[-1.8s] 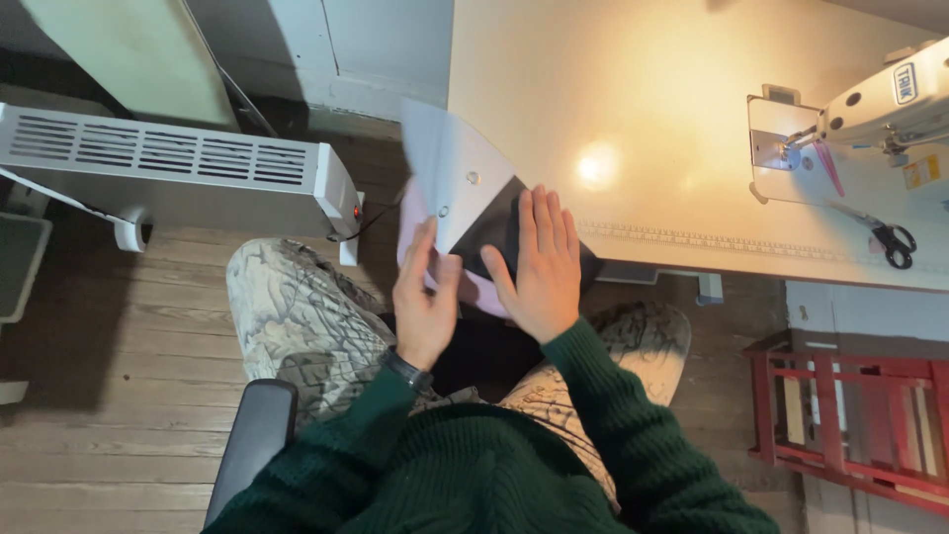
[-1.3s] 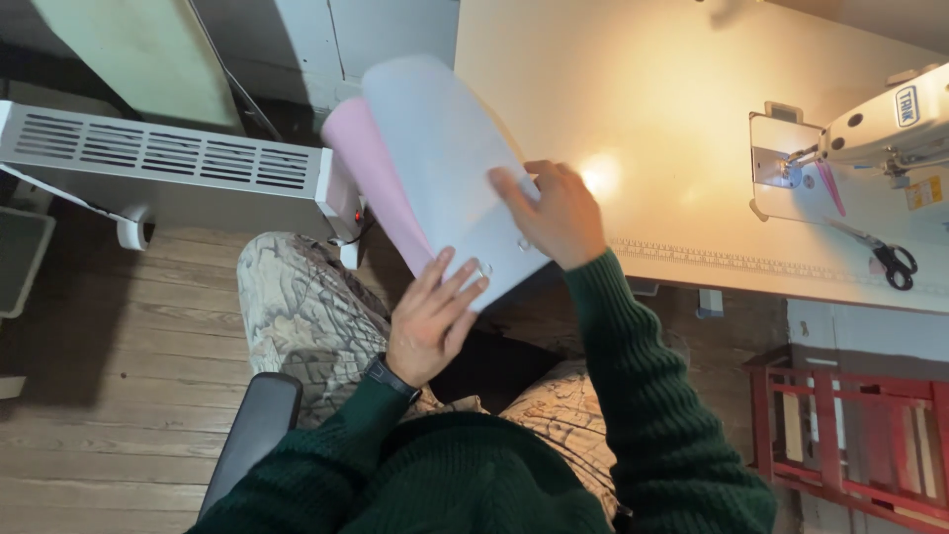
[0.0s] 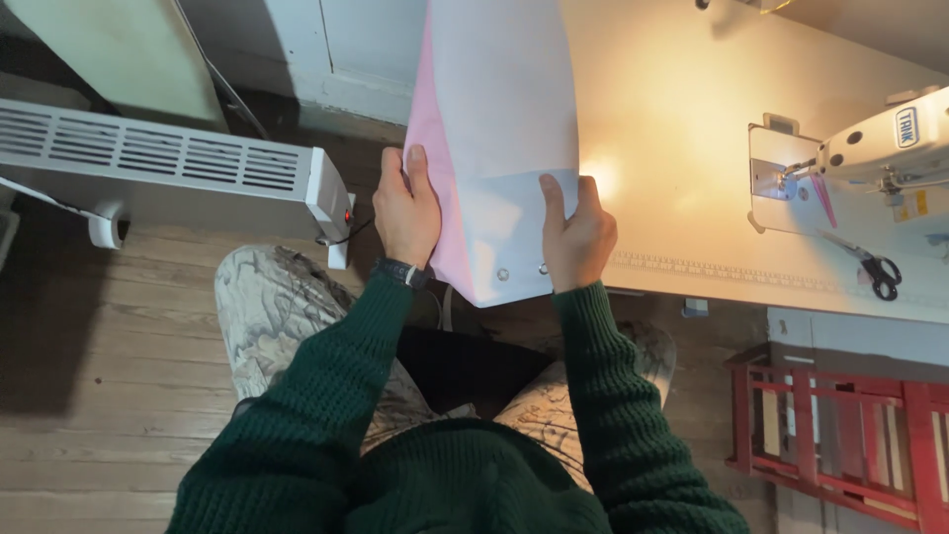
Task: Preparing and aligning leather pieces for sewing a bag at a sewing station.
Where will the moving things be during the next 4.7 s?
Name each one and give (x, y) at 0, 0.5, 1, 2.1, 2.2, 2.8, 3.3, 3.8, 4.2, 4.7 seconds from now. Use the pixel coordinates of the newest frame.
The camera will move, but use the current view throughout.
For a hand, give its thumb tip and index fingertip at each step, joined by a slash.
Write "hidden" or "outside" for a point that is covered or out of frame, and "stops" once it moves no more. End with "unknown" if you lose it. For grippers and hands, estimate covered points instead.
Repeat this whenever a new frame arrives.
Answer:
pink, white and black bag panel: (489, 148) (465, 168) (475, 204) (480, 256) (467, 277) (491, 251) (487, 247) (474, 252) (473, 254) (477, 272)
left hand: (416, 151)/(418, 168) (395, 179)/(404, 205) (394, 203)/(403, 233) (404, 266)/(410, 287) (398, 274)/(407, 297) (422, 222)/(432, 248) (430, 213)/(435, 247) (400, 221)/(413, 266) (400, 235)/(416, 280) (403, 254)/(415, 295)
right hand: (549, 176)/(565, 198) (506, 192)/(527, 218) (532, 224)/(548, 251) (537, 286)/(550, 307) (526, 292)/(537, 319) (543, 222)/(556, 262) (540, 217)/(557, 260) (532, 224)/(549, 264) (524, 234)/(545, 273) (531, 251)/(553, 285)

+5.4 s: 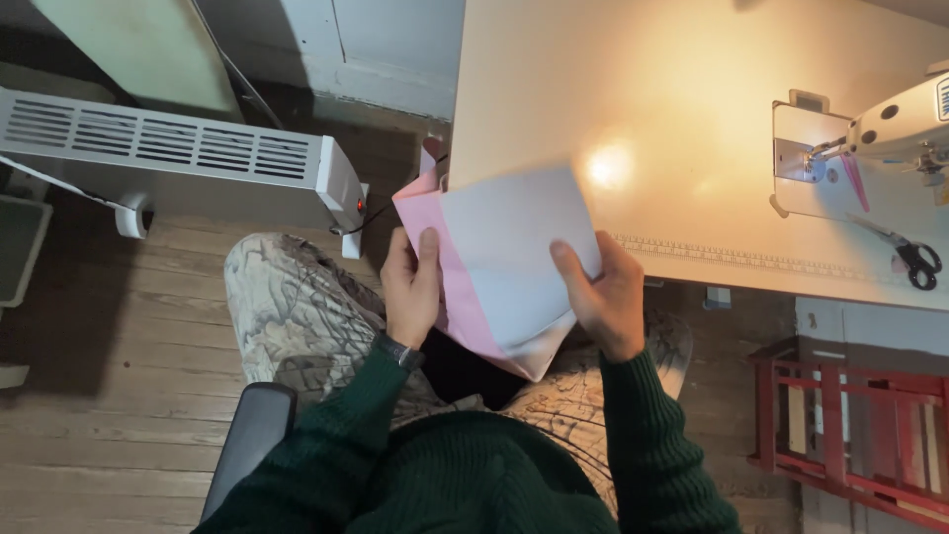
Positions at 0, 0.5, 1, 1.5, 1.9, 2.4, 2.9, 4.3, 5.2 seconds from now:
pink, white and black bag panel: (501, 267) (482, 267) (491, 274) (501, 277) (559, 320) (618, 381) (597, 374) (488, 439) (459, 349)
left hand: (430, 234)/(432, 246) (415, 246)/(425, 293) (422, 254)/(428, 309) (458, 268)/(366, 187) (512, 246)/(509, 242) (436, 171)/(375, 98) (550, 126)/(535, 148) (201, 336)/(180, 225) outside
right hand: (549, 244)/(566, 270) (537, 213)/(551, 249) (554, 225)/(566, 262) (561, 255)/(579, 281) (632, 294)/(646, 316) (786, 374)/(776, 408) outside/(843, 308) (751, 501)/(792, 499) (772, 502)/(781, 497)

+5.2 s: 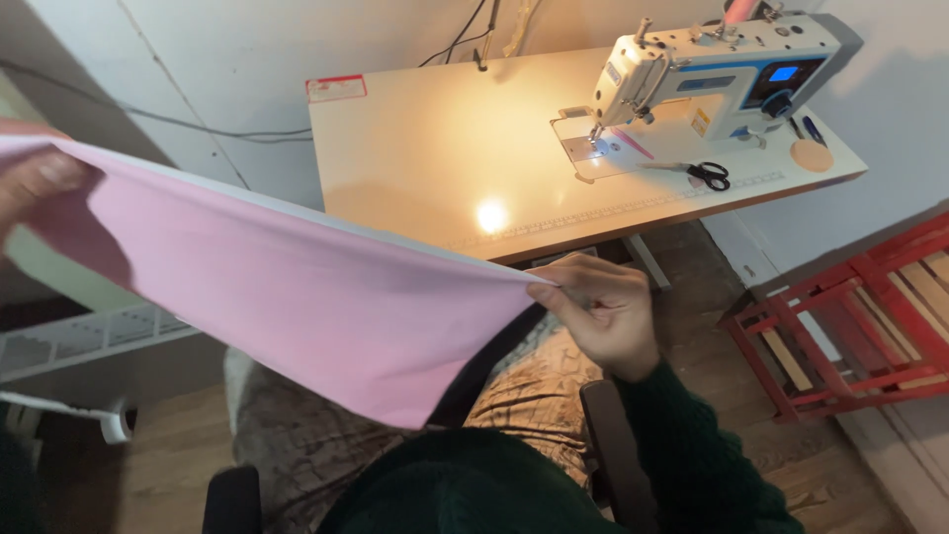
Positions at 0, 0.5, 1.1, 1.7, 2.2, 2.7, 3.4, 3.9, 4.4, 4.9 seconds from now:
pink, white and black bag panel: (319, 297) (353, 292) (305, 300) (317, 456) (378, 487) (272, 385) (324, 398) (343, 376) (397, 383) (426, 423)
left hand: (77, 167)/(98, 166) (361, 55)/(376, 36) (285, 373)/(286, 338) (227, 431)/(247, 381) (310, 498)/(309, 403) (168, 277)/(152, 258) (134, 363)/(138, 339) (158, 436)/(149, 403) (367, 369)/(369, 352) (430, 377)/(421, 366)
right hand: (533, 294)/(533, 287) (464, 308)/(461, 282) (385, 317)/(360, 279) (353, 458)/(351, 353) (378, 430)/(358, 415) (463, 395)/(460, 304) (545, 333)/(520, 292) (475, 312)/(462, 291) (473, 339)/(442, 325) (479, 410)/(448, 349)

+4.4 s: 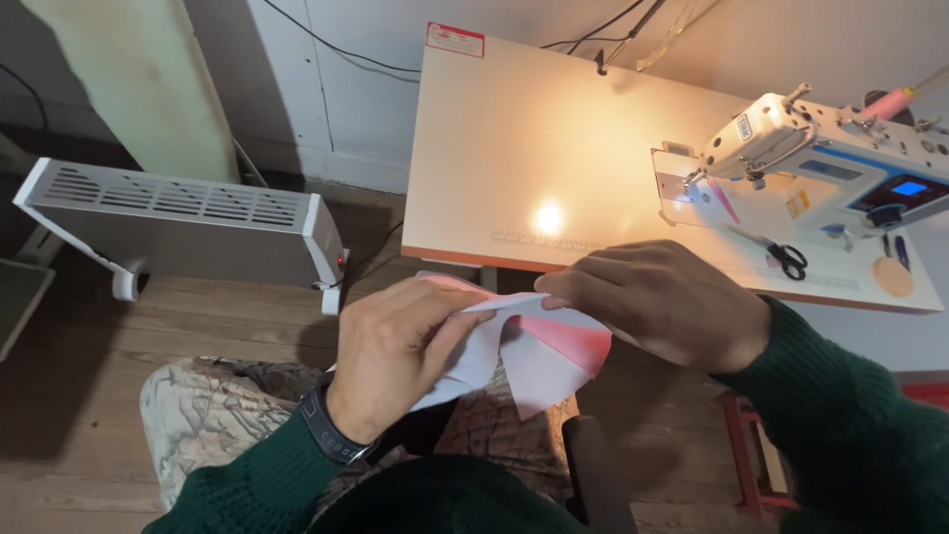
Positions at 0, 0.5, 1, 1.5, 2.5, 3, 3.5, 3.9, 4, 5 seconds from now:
pink, white and black bag panel: (497, 338) (513, 386) (510, 342) (488, 323) (472, 358) (452, 341) (585, 228) (537, 187) (518, 190) (367, 271)
left hand: (477, 315)/(484, 299) (535, 345)/(528, 331) (458, 350)/(457, 339) (418, 361)/(424, 337) (378, 351)/(342, 324) (356, 284)/(306, 269) (502, 0)/outside outside outside (80, 120)/(80, 101)
right hand: (580, 324)/(556, 299) (562, 393)/(554, 325) (613, 341)/(583, 318) (624, 328)/(605, 310) (653, 320)/(646, 302) (658, 330)/(662, 329) outside outside outside (529, 234)/(541, 225)

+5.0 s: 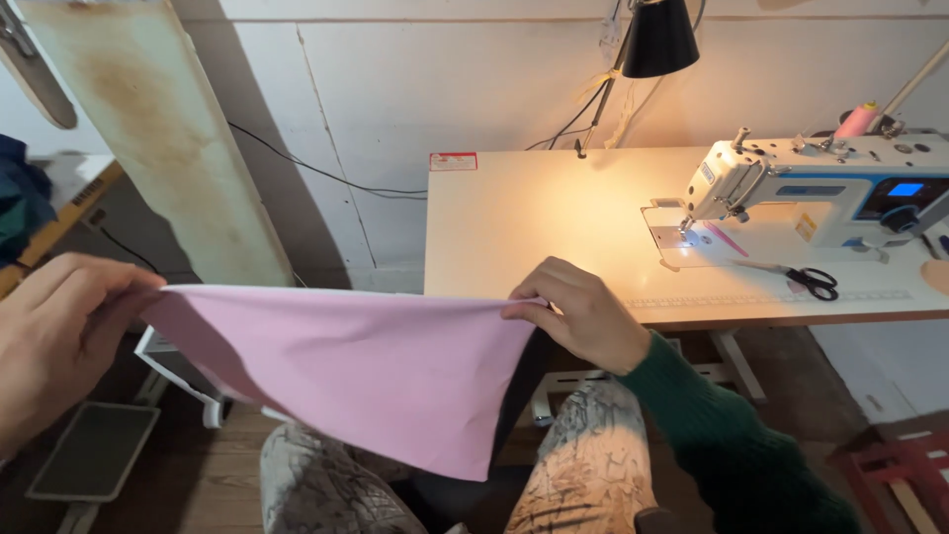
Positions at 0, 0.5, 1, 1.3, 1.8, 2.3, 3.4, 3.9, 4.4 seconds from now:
pink, white and black bag panel: (371, 374) (374, 370) (437, 286) (489, 299) (492, 290) (491, 278) (508, 281) (503, 269) (491, 271)
left hand: (143, 296)/(143, 282) (139, 213)/(154, 204) unknown
right hand: (509, 314)/(519, 304) (521, 375)/(543, 372) (540, 361)/(545, 374) (555, 375)/(554, 384) (554, 373)/(568, 382) (566, 357)/(576, 366) (574, 348)/(583, 359) (568, 344)/(574, 357) (568, 339)/(572, 353)

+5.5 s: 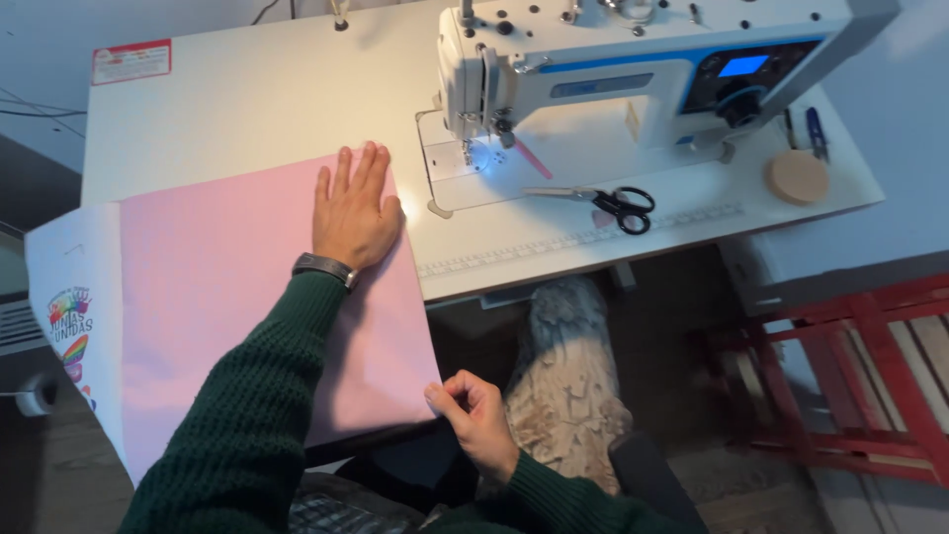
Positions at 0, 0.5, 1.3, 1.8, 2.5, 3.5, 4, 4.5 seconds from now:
pink, white and black bag panel: (245, 304) (320, 324) (338, 316) (341, 298) (344, 281) (346, 289) (331, 296) (310, 278)
left hand: (390, 200)/(379, 147) (471, 235)/(454, 177) (498, 223)/(487, 168) (500, 206)/(488, 155) (497, 195)/(485, 147) (496, 195)/(479, 148) (494, 200)/(457, 138) (495, 195)/(453, 141)
right hand: (433, 394)/(440, 408) (511, 447)/(531, 451) (529, 441)/(545, 438) (538, 428)/(550, 426) (531, 413)/(548, 411) (529, 410)/(545, 412) (529, 409)/(536, 411) (688, 224)/(723, 186)

